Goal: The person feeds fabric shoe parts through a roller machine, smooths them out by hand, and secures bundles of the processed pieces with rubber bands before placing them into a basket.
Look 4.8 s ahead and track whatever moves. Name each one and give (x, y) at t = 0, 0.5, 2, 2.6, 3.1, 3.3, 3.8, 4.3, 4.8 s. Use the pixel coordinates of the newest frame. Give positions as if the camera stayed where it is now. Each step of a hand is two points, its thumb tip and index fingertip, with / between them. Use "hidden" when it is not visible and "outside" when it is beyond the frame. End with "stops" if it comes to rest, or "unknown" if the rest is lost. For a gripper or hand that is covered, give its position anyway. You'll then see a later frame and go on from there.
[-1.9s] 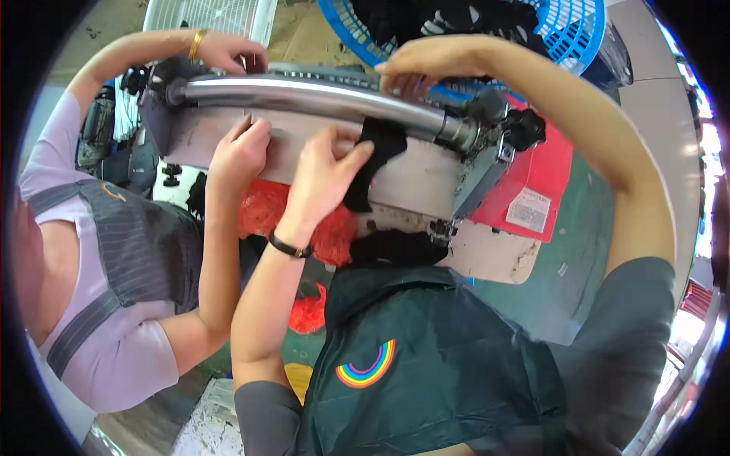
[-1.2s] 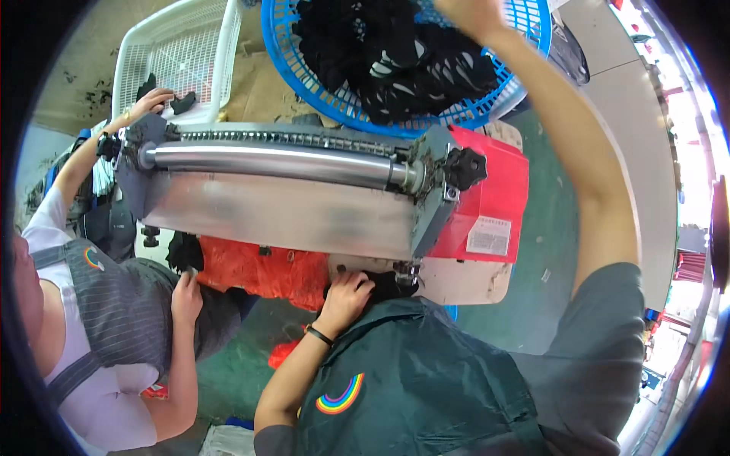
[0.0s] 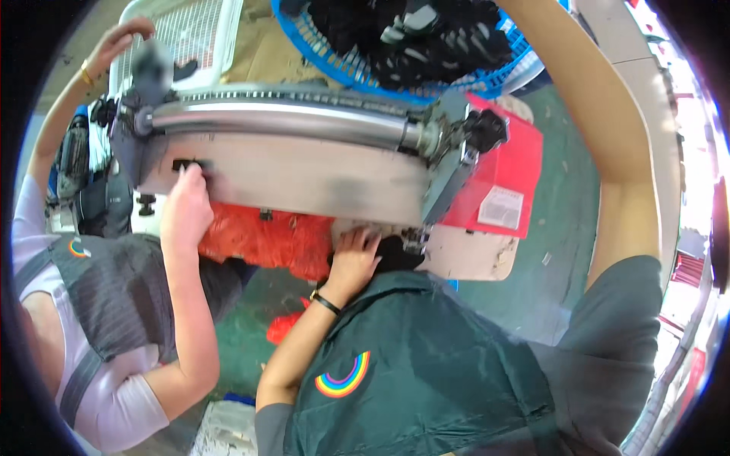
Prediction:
black fabric shoe piece: (389, 67) (433, 4) hidden hidden hidden hidden hidden hidden hidden
black fabric shoe piece: (394, 253) (369, 254) (453, 10) hidden hidden hidden hidden hidden hidden
black fabric shoe piece: hidden hidden (397, 259) (335, 182) (353, 22) outside outside hidden hidden
black fabric shoe piece: hidden hidden hidden (387, 259) (387, 259) (387, 259) (386, 252) (315, 221) (339, 77)
left hand: (379, 258)/(379, 236) (355, 270)/(350, 259) (390, 268)/(393, 260) (326, 194)/(325, 186) (382, 263)/(382, 252) (386, 263)/(389, 243) (374, 269)/(379, 262) (311, 230)/(318, 231) (350, 248)/(347, 240)
right hand: outside (440, 4)/(446, 4) (463, 27)/(465, 18) (330, 88)/(352, 105) outside outside outside (407, 13)/(421, 44) (359, 27)/(352, 21)

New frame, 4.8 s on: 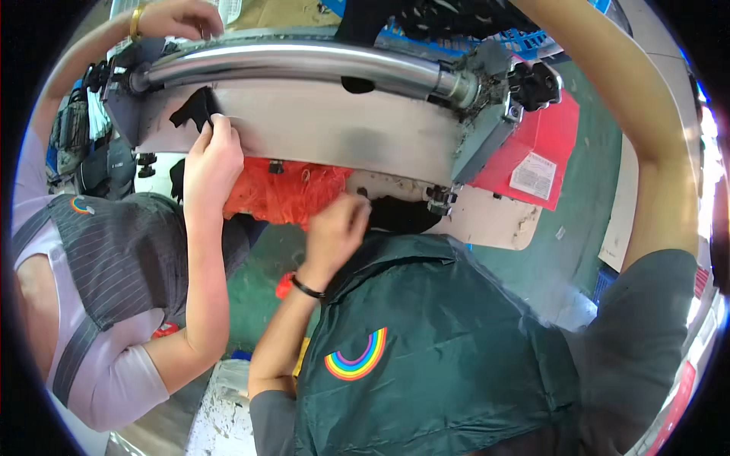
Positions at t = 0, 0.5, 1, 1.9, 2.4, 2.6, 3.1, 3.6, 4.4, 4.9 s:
black fabric shoe piece: (362, 25) outside hidden hidden hidden hidden hidden hidden hidden hidden
black fabric shoe piece: (399, 214) (399, 214) (416, 243) (311, 294) (358, 113) (390, 23) outside hidden hidden hidden
black fabric shoe piece: hidden hidden hidden (397, 220) (397, 220) (397, 220) (397, 220) (397, 220) (403, 206) (348, 161)
left hand: (367, 209)/(364, 201) (403, 231)/(410, 212) (404, 223)/(411, 206) (348, 195)/(356, 178) (341, 150)/(323, 129) (321, 192)/(306, 176) (356, 214)/(352, 204) (379, 214)/(380, 200) (390, 210)/(394, 203) (343, 165)/(339, 155)
right hand: outside outside (323, 105)/(341, 79) outside (367, 55)/(369, 62) (391, 4)/outside outside (591, 17)/(585, 33) (620, 89)/(611, 103) (398, 17)/(408, 34)

